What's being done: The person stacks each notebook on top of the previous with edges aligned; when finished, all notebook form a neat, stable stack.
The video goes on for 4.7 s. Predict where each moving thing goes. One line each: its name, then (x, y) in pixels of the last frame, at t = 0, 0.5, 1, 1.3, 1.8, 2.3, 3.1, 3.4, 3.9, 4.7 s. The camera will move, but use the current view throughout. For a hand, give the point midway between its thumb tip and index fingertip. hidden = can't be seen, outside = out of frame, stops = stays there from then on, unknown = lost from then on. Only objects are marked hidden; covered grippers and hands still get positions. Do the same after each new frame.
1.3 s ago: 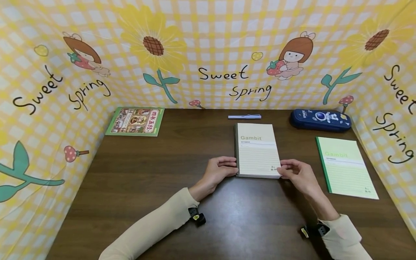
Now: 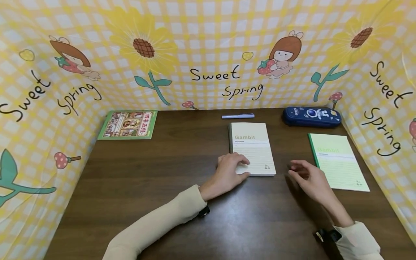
green Gambit notebook: (337, 161) (337, 161) (337, 161) (337, 161) (338, 159) (331, 160) (312, 161) (310, 162) (311, 162) (314, 166)
left hand: (242, 168) (270, 180) (296, 186) (311, 192) (319, 197) (310, 197) (290, 199) (293, 197) (296, 179) (290, 175)
right hand: (281, 166) (304, 173) (324, 176) (337, 180) (338, 184) (330, 186) (309, 191) (307, 190) (324, 178) (326, 184)

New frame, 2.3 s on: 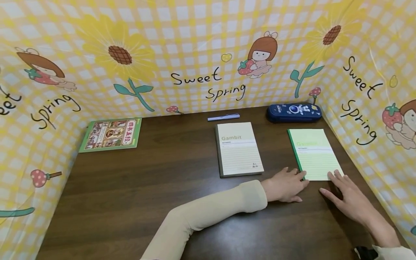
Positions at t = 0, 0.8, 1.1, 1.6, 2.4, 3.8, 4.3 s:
green Gambit notebook: (314, 154) (296, 156) (294, 157) (295, 158) (298, 161) (290, 158) (269, 152)
left hand: (298, 192) (278, 196) (281, 194) (282, 175) (276, 172) (262, 169) (243, 164)
right hand: (316, 179) (296, 186) (294, 185) (309, 172) (312, 178) (302, 175) (281, 166)

